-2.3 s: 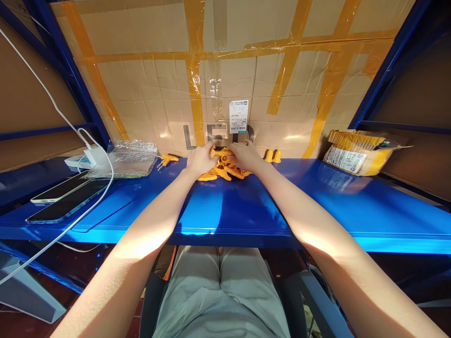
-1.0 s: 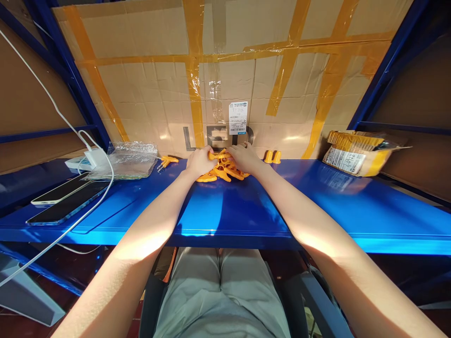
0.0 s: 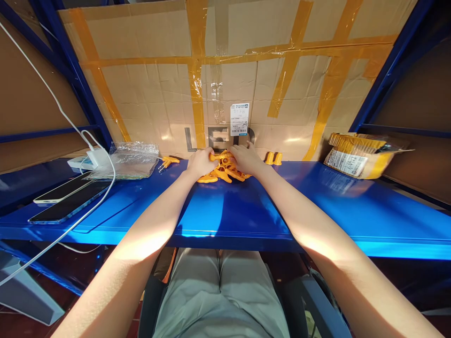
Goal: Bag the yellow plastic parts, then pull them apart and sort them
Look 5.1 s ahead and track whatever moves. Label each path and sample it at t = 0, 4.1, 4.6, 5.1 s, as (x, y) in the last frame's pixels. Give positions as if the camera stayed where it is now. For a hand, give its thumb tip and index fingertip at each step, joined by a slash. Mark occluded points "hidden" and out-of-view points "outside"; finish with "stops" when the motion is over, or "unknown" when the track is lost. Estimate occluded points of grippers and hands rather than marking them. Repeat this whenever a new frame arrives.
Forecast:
yellow plastic cone cap: (228, 154) (263, 157) stops
yellow plastic stem with metal pin: (215, 157) (171, 159) hidden hidden
left hand: (215, 161)/(214, 156) (179, 171)/(177, 164) (185, 161)/(190, 157) (207, 154)/(212, 151)
right hand: (233, 157)/(227, 154) (256, 168)/(255, 167) (251, 167)/(253, 165) unknown

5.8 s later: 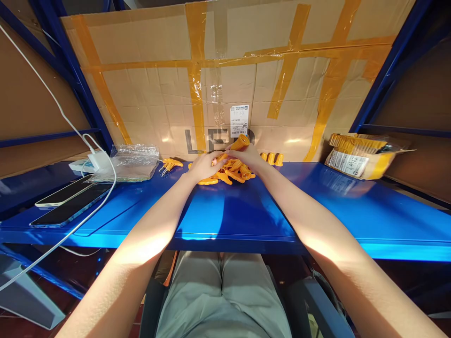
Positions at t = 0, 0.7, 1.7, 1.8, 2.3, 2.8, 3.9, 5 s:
yellow plastic cone cap: (242, 142) (236, 153) (232, 155) (241, 151) (272, 161) (269, 160) stops
yellow plastic stem with metal pin: (225, 154) (220, 152) (217, 158) (214, 157) (188, 144) (166, 157) (170, 150) (172, 162)
left hand: (224, 159)/(223, 153) (214, 155)/(216, 149) (214, 160)/(214, 156) (211, 158)/(210, 155) (188, 150)/(187, 149) (177, 163)/(176, 157) (180, 165)/(179, 152) (181, 171)/(178, 164)
right hand: (222, 153)/(227, 149) (226, 155)/(232, 151) (239, 158)/(231, 153) (246, 152)/(239, 148) (269, 162)/(273, 160) (267, 167)/(268, 168) (265, 170)/(263, 167) (250, 167)/(252, 170)

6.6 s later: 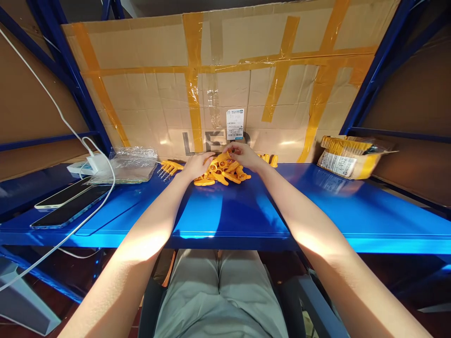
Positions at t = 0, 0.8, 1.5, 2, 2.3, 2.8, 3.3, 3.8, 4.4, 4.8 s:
yellow plastic cone cap: (230, 153) (227, 163) (228, 161) (230, 160) (233, 160) (259, 146) (269, 164) stops
yellow plastic stem with metal pin: (219, 158) (213, 163) (214, 162) (215, 162) (213, 161) (186, 155) (162, 152) (171, 159) (176, 160) (179, 161)
left hand: (211, 157)/(215, 153) (212, 166)/(212, 159) (212, 167)/(213, 159) (212, 167)/(212, 160) (210, 167)/(210, 160) (185, 159)/(188, 151) (172, 160)/(171, 152) (182, 172)/(177, 161) (182, 175)/(179, 161) (180, 174)/(173, 160)
right hand: (228, 153)/(224, 152) (224, 164)/(223, 162) (229, 163)/(224, 158) (231, 164)/(227, 159) (231, 163)/(230, 158) (255, 148)/(257, 145) (269, 163)/(270, 161) (270, 170)/(269, 165) (246, 166)/(245, 168) (242, 170)/(239, 165)

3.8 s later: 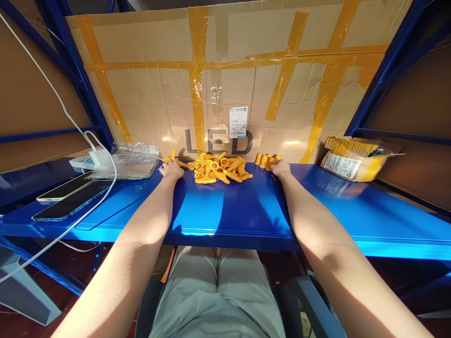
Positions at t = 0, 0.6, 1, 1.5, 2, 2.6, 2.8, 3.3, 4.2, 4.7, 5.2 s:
yellow plastic cone cap: hidden hidden (248, 164) (246, 165) (243, 146) (242, 141) (241, 143) (238, 147) (230, 160) stops
yellow plastic stem with metal pin: hidden hidden hidden hidden (250, 156) (224, 154) (223, 156) (220, 154) (216, 158) stops
left hand: (183, 169)/(178, 159) (183, 172)/(181, 158) (182, 171)/(174, 157) (187, 171)/(184, 157) (195, 157)/(198, 147) (224, 159)/(224, 153) (221, 158)/(224, 155) (213, 156)/(216, 150) (213, 159)/(215, 153) stops
right hand: (272, 169)/(271, 165) (248, 165)/(247, 167) (244, 169)/(241, 164) (244, 172)/(241, 171) (248, 156)/(249, 147) (221, 148)/(226, 146) (221, 150)/(226, 149) (224, 148)/(230, 149) (229, 162)/(225, 158) (232, 157)/(226, 152) (234, 159)/(229, 153)

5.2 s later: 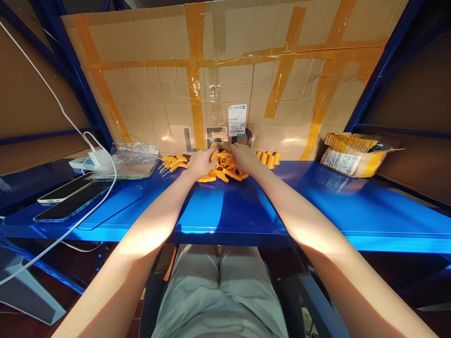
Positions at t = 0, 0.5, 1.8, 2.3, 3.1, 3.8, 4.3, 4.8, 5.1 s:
yellow plastic cone cap: (228, 155) (228, 156) (275, 160) (275, 158) (274, 144) (276, 160) stops
yellow plastic stem with metal pin: (215, 156) (214, 156) (167, 153) (168, 158) (168, 159) (170, 160) hidden hidden hidden
yellow plastic stem with cap: hidden hidden hidden hidden hidden (227, 166) (226, 169) (228, 158) (225, 152)
left hand: (215, 158)/(216, 152) (213, 160)/(215, 154) (179, 165)/(175, 153) (179, 161)/(176, 158) (179, 165)/(173, 158) (212, 162)/(214, 157) (213, 167)/(220, 164) (220, 160)/(220, 160) (215, 157)/(216, 147)
right hand: (234, 157)/(228, 151) (230, 158)/(226, 155) (272, 160)/(275, 158) (274, 165)/(279, 158) (271, 149)/(270, 144) (228, 164)/(230, 162) (226, 173)/(227, 165) (233, 158)/(234, 151) (231, 152)/(233, 147)

